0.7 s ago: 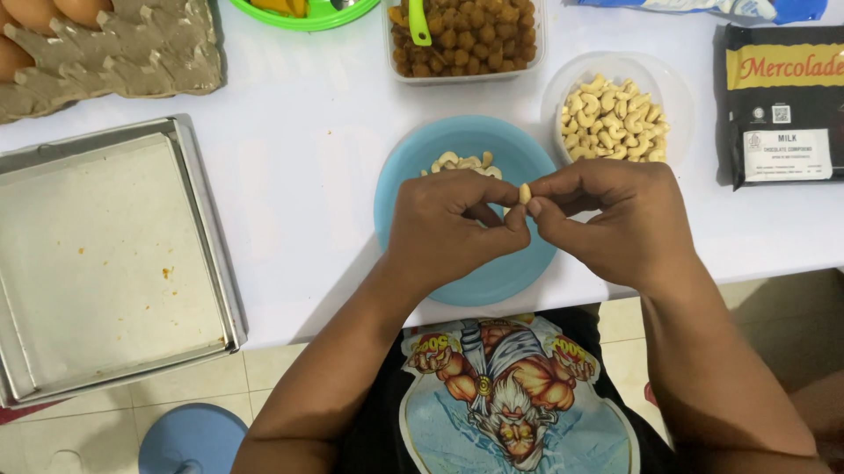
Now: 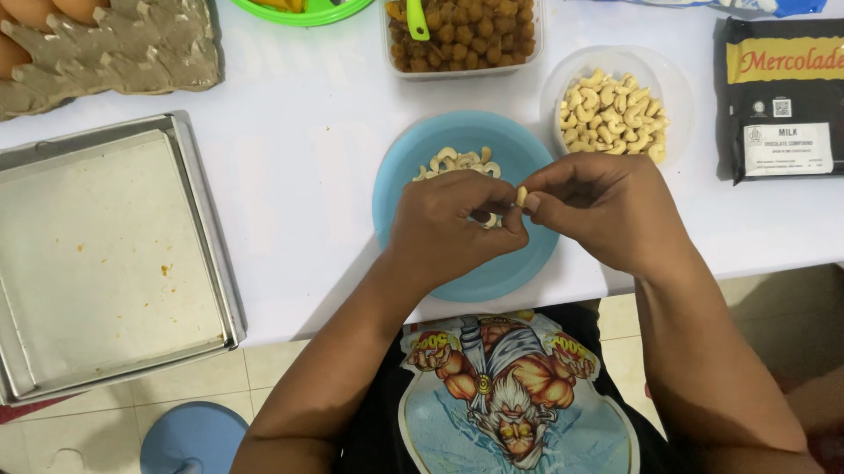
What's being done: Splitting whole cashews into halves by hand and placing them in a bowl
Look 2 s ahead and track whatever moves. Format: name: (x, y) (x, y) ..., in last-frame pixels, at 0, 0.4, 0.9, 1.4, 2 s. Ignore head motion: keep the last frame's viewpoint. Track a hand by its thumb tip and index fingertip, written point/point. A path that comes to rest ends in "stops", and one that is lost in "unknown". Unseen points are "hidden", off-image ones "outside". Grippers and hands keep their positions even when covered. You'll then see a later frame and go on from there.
cashew nut: (521, 196) (512, 200) (507, 193) (497, 194) (505, 198)
left hand: (514, 207)/(514, 203) (510, 214)/(507, 205) (504, 204)/(503, 195) (499, 208)/(494, 197) (501, 207)/(503, 202)
right hand: (526, 201)/(522, 192) (518, 207)/(518, 196) (512, 196)/(511, 181) (503, 201)/(502, 187) (509, 202)/(508, 191)

